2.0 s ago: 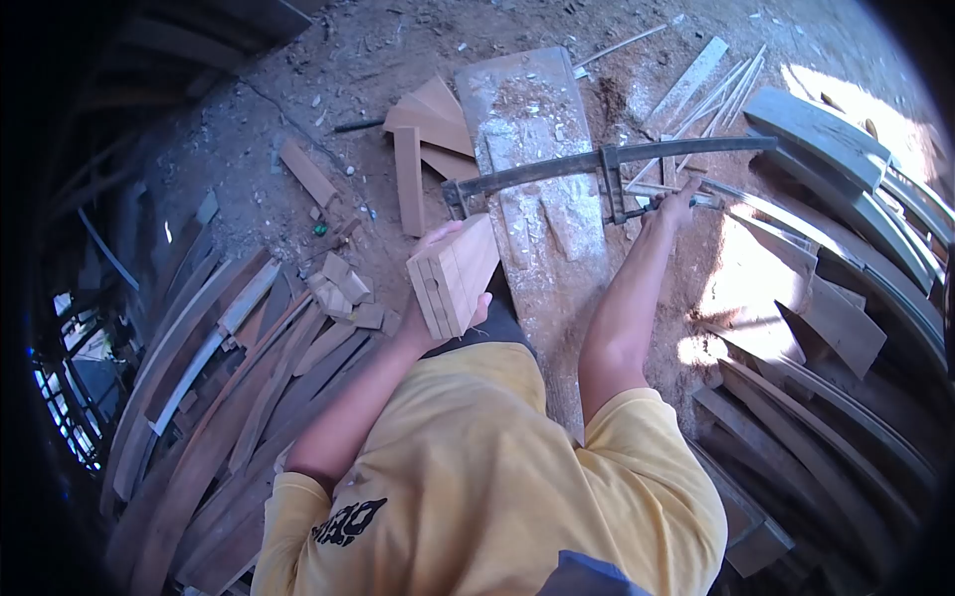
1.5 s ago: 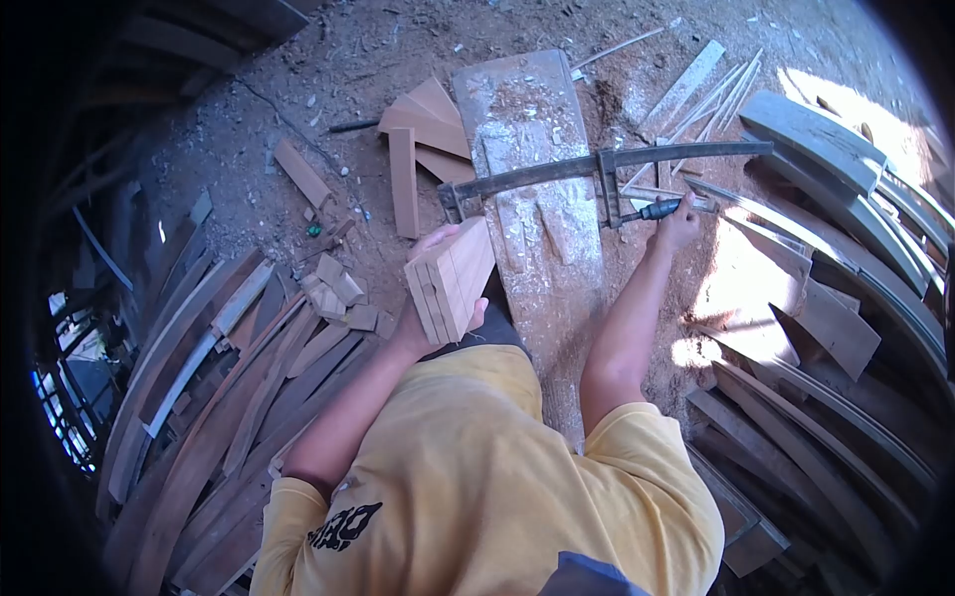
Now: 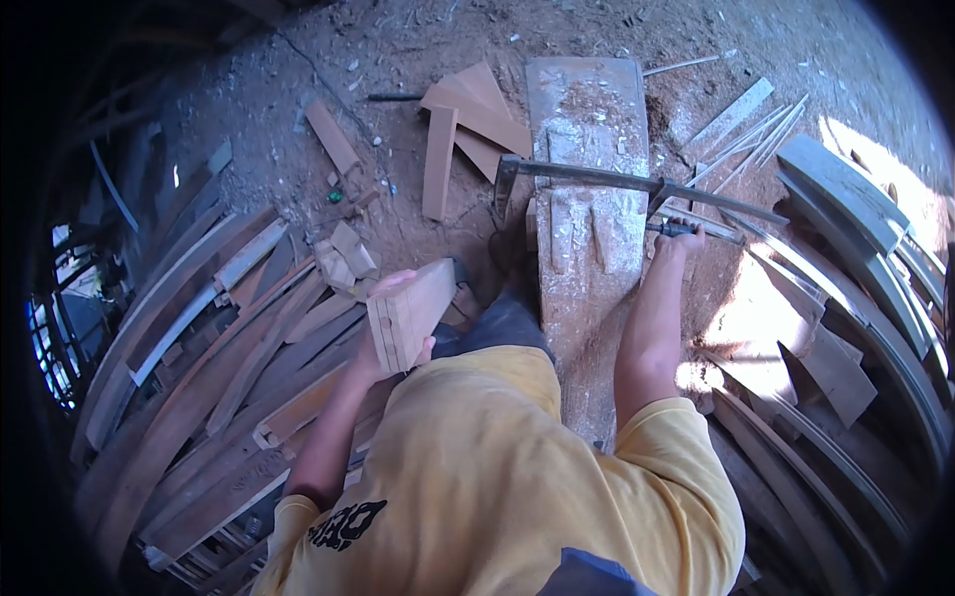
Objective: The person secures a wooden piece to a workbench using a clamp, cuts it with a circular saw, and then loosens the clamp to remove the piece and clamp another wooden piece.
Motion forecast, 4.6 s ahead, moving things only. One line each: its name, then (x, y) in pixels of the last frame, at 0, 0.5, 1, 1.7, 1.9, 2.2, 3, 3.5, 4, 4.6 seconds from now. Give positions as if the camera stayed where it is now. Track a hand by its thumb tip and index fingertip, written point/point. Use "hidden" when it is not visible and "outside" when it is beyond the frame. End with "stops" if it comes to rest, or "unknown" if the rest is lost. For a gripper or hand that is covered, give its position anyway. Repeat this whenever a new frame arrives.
wooden plank with slotted end: (410, 311) (385, 311) (338, 293) (286, 172) (298, 154) (321, 143) stops
long metal bar clamp: (645, 183) (647, 187) (605, 151) (640, 168) (653, 168) (670, 191) (628, 167) (643, 181) (642, 183) (648, 189)
plain thick wooden plank: (439, 162) (439, 162) (439, 162) (439, 162) (439, 162) (439, 162) (391, 168) (462, 299) (507, 307) (521, 284)
left hand: (431, 341)/(407, 280) (394, 332)/(366, 283) (336, 309)/(325, 296) (252, 165)/(252, 176) (306, 174)/(306, 189) (427, 159)/(400, 145) (387, 188)/(369, 149) (458, 344)/(453, 278) (498, 344)/(521, 275) (532, 147)/(528, 122)
right hand: (702, 228)/(692, 222) (689, 220)/(678, 209) (651, 169)/(676, 175) (677, 184)/(690, 179) (674, 179)/(696, 175) (688, 192)/(709, 188) (649, 173)/(674, 169) (641, 170)/(673, 165) (641, 169)/(673, 165) (646, 164)/(687, 169)

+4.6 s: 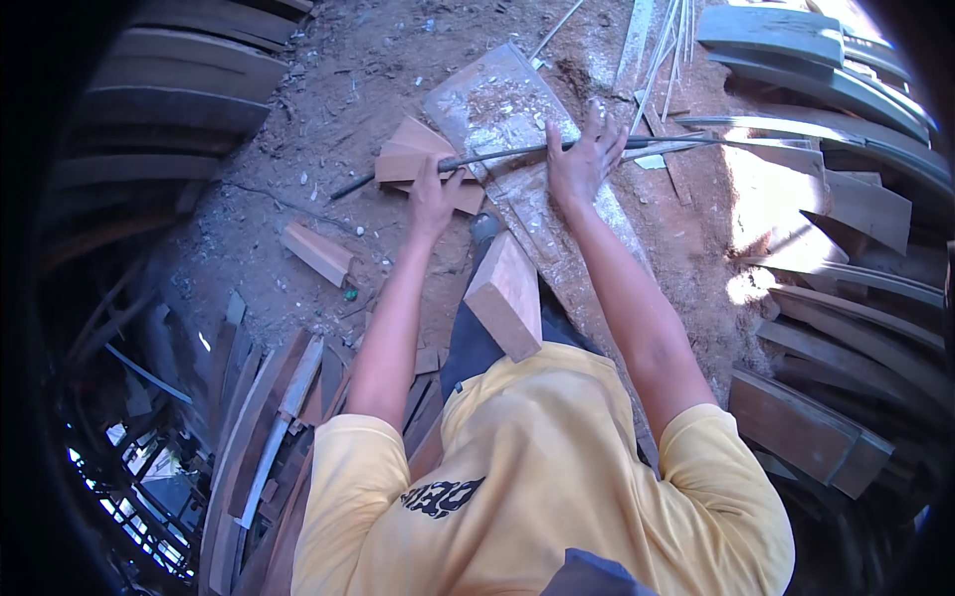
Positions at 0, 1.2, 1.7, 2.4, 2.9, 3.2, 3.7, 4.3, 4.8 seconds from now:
long metal bar clamp: (579, 145) (559, 136) (571, 124) (583, 117) (573, 121) (583, 117) (588, 124) (585, 123) (581, 124)
left hand: (463, 171)/(448, 152) (457, 205)/(446, 198) (456, 204)/(461, 202) (449, 211)/(466, 215) stops
right hand: (562, 125)/(602, 106) (583, 112)/(581, 116) (580, 110)/(589, 124) (613, 164)/(614, 168) (631, 151)/(655, 151) (587, 120)/(592, 127) (589, 128)/(607, 146) (614, 176)/(607, 184) (607, 178)/(603, 191)

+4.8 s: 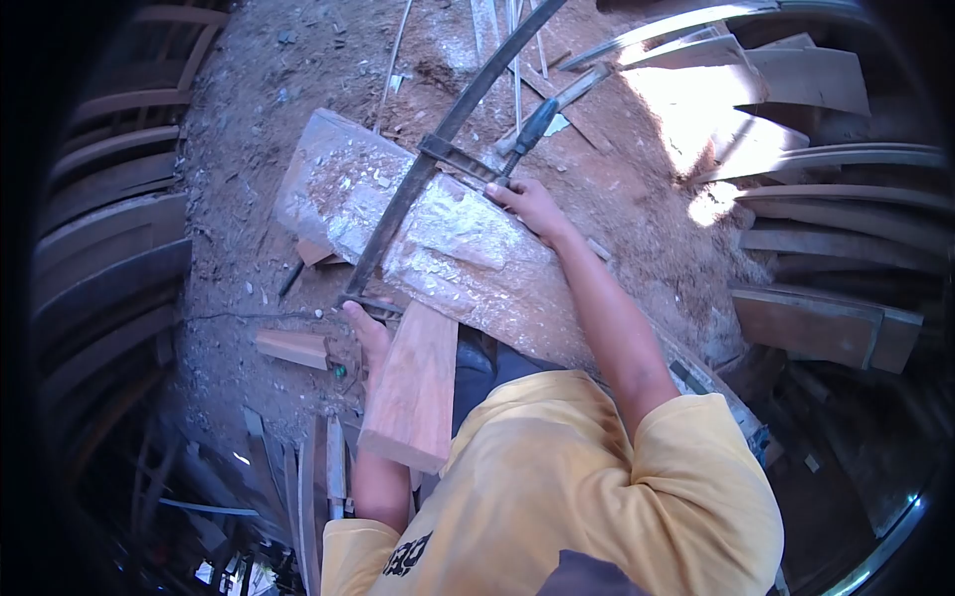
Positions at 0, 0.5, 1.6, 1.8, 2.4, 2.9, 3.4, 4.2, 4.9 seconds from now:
long metal bar clamp: (436, 145) (432, 145) (441, 145) (431, 148) (371, 189) (362, 197) (360, 214) (372, 217) (382, 199)
right hand: (487, 191)/(495, 200) (528, 116)/(531, 121) (506, 181)/(491, 183) (514, 163)/(506, 148) (555, 123)/(554, 94) (472, 124)/(495, 130) (546, 109)/(555, 81) (558, 104)/(551, 93) (543, 89)/(541, 87)

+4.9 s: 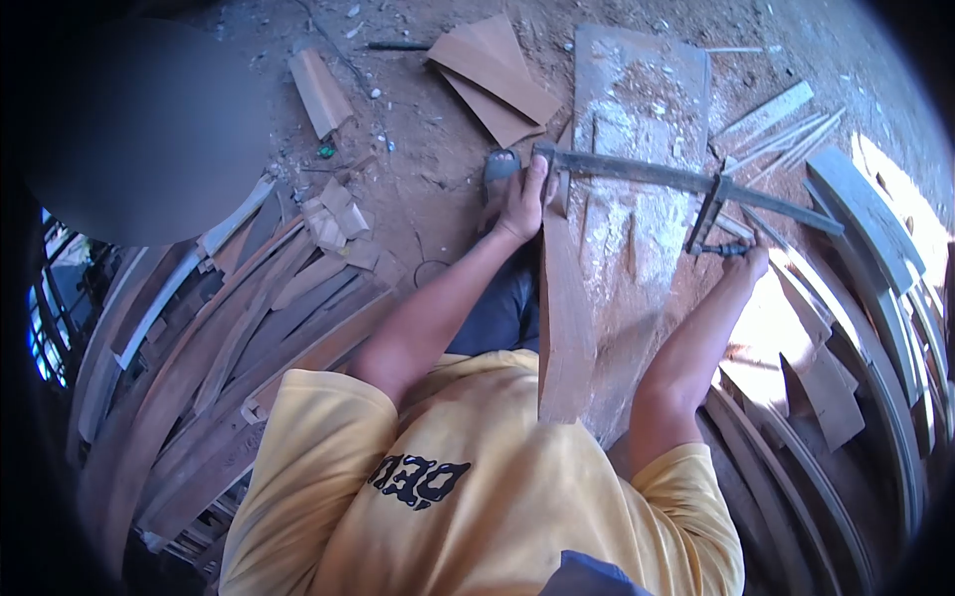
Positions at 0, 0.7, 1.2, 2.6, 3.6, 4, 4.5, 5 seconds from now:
red and grey circular saw: hidden hidden hidden hidden hidden hidden (482, 385) (488, 339)
left hand: (536, 156)/(552, 180) (531, 154)/(551, 184) (531, 155)/(550, 186) (548, 160)/(558, 190) (322, 187)/(319, 180) (342, 169)/(342, 160) (599, 387)/(641, 335) (694, 283)/(697, 277)
right hand: (759, 233)/(755, 227) (774, 238)/(779, 217) (770, 245)/(774, 233) (761, 230)/(754, 232) (508, 426)/(567, 443) (355, 340)/(373, 315) (456, 336)/(460, 333) (479, 317)/(490, 316)

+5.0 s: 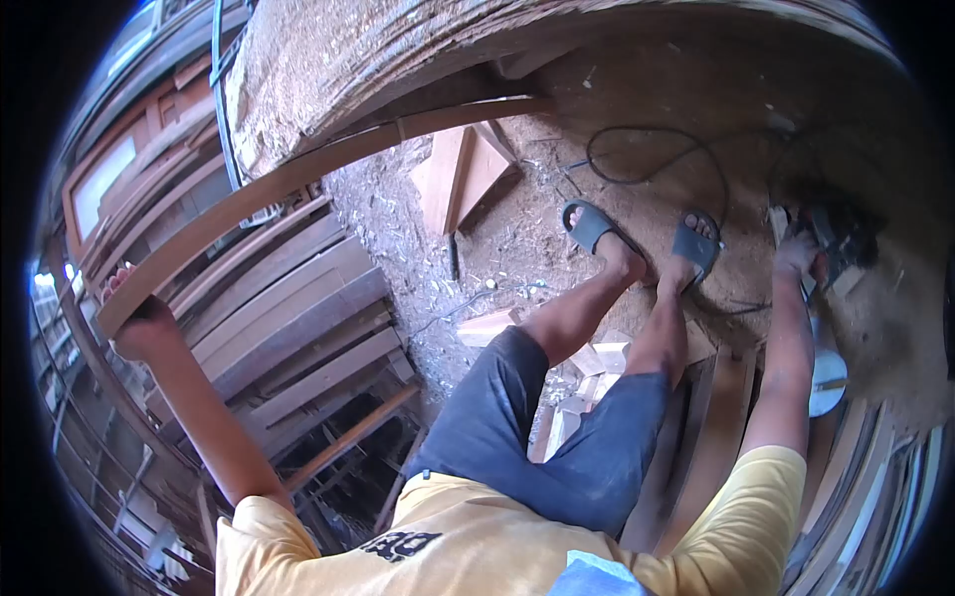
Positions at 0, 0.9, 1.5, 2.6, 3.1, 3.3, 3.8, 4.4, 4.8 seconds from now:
red and grey circular saw: (833, 241) (677, 392) (278, 539) (110, 463) (109, 449) (107, 449) (102, 443) (80, 423) (76, 418)
left hand: (110, 301)/(111, 289) (138, 269)/(137, 254) (107, 269)/(115, 249) (152, 405)/(172, 347) (158, 397)/(177, 347) (152, 395)/(173, 346) (148, 393)/(168, 344) (151, 388)/(177, 341) (134, 386)/(162, 337)
right hand: (793, 242)/(797, 222) (674, 470)/(707, 445) (207, 590)/(199, 573) unknown

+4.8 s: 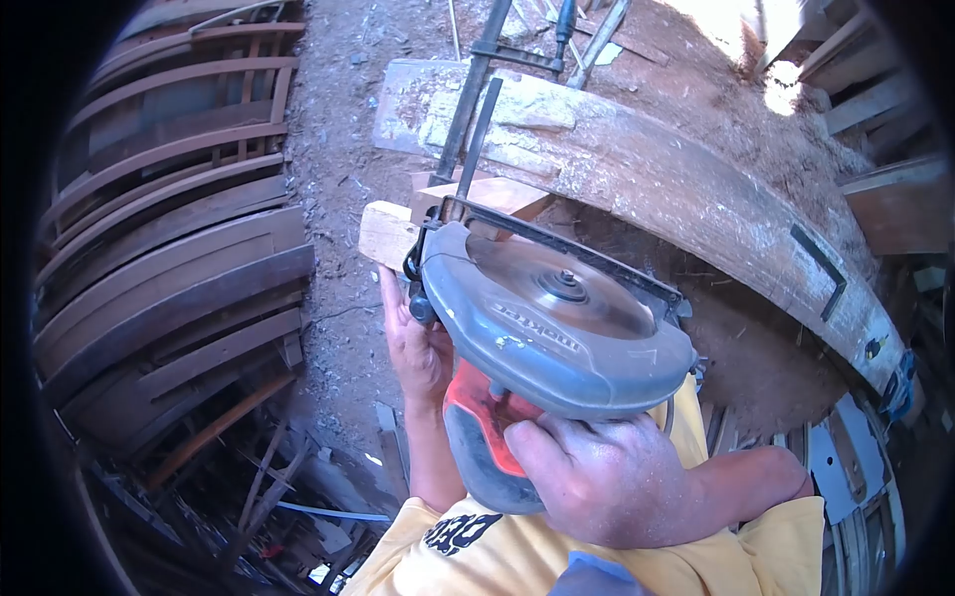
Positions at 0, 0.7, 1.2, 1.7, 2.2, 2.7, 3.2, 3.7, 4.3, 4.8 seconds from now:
red and grey circular saw: (533, 323) (514, 316) (502, 312) (493, 309) (481, 304) (471, 299) (456, 291) (446, 287) (429, 281) (402, 268)
left hand: (422, 302)/(388, 254) (411, 300)/(380, 260) (399, 294)/(373, 259) (390, 290)/(369, 253) (380, 286)/(361, 249) (375, 283)/(357, 248) (361, 276)/(349, 239) (350, 272)/(343, 238) (333, 267)/(335, 234) (327, 262)/(324, 232)
right hand: (537, 448)/(550, 451) (518, 450)/(528, 448) (502, 446)/(510, 441) (489, 444)/(496, 438) (480, 441)/(486, 434) (463, 435)/(469, 428) (447, 427)/(448, 419) (435, 421)/(436, 413) (418, 411)/(416, 404) (378, 393)/(374, 379)

